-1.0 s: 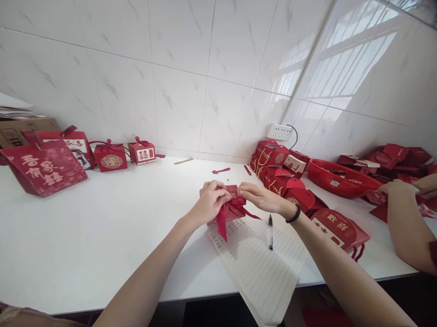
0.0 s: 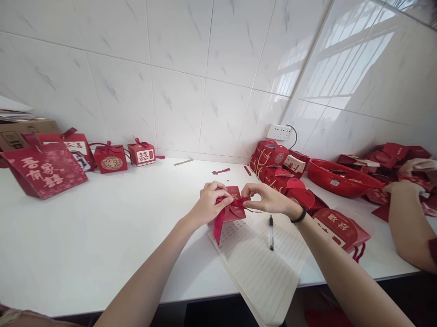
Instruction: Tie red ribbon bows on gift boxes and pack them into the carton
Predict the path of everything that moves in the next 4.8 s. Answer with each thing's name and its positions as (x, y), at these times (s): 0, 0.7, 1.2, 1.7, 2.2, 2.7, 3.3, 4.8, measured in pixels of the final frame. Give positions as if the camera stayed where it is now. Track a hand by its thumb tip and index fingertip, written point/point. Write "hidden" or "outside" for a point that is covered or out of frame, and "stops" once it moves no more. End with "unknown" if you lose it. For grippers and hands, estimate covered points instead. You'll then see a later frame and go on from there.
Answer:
small red gift box with ribbon bow: (231, 205) (231, 205) (230, 204) (229, 202) (226, 197) stops
left hand: (232, 197)/(233, 202) (230, 194)/(227, 201) (229, 194)/(227, 201) (229, 195)/(227, 196) (215, 190)/(216, 190) (216, 192)/(216, 195) (212, 191)/(212, 194) (221, 188)/(218, 197)
right hand: (241, 203)/(245, 202) (236, 188)/(247, 203) (248, 189)/(245, 200) (231, 224)/(230, 179) (227, 213)/(231, 176) stops

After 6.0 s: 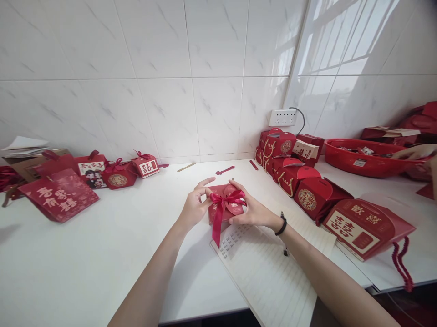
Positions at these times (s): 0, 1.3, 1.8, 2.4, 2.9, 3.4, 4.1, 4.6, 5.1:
left hand: (216, 196)/(213, 203) (214, 192)/(210, 202) (211, 191)/(207, 203) (219, 193)/(211, 203) (219, 193)/(207, 202) (214, 191)/(208, 202) (220, 198)/(221, 199) stops
right hand: (229, 223)/(229, 180) (237, 194)/(244, 202) (239, 193)/(247, 203) (242, 191)/(250, 201) (243, 191)/(251, 202) (242, 188)/(242, 197) (238, 195)/(242, 197) (219, 225)/(230, 241) (211, 235)/(221, 251)

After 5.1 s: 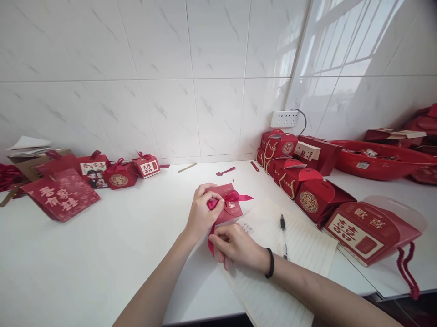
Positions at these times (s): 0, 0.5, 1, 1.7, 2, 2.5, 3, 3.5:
left hand: (220, 200)/(222, 202) (221, 200)/(222, 203) (220, 198)/(220, 201) (220, 198)/(220, 201) (219, 198)/(220, 201) (225, 202)/(225, 206) (216, 196)/(211, 196) (215, 195)/(213, 203)
right hand: (211, 237)/(221, 254) (243, 191)/(243, 198) (235, 212)/(242, 216) (236, 221)/(245, 224) (237, 222)/(249, 225) (236, 195)/(240, 198) (235, 196)/(242, 202) (237, 194)/(245, 202)

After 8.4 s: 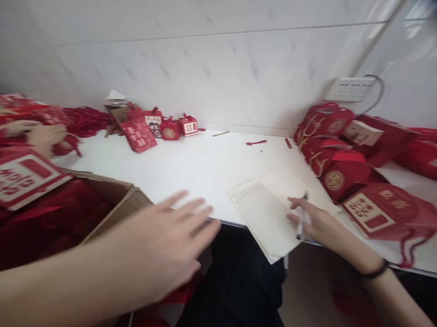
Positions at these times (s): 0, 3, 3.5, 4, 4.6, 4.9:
clear pen with black grip: (302, 216) (282, 171) (289, 169) (290, 169) (289, 168) (280, 173)
red floral gift bag with gold characters: (139, 133) (139, 133) (139, 133) (138, 137) (158, 139) (206, 164)
right hand: (290, 213)/(290, 210) (262, 168)/(274, 177) (270, 163)/(275, 172) (271, 163)/(275, 173) (270, 160)/(272, 171) (265, 154)/(259, 164)

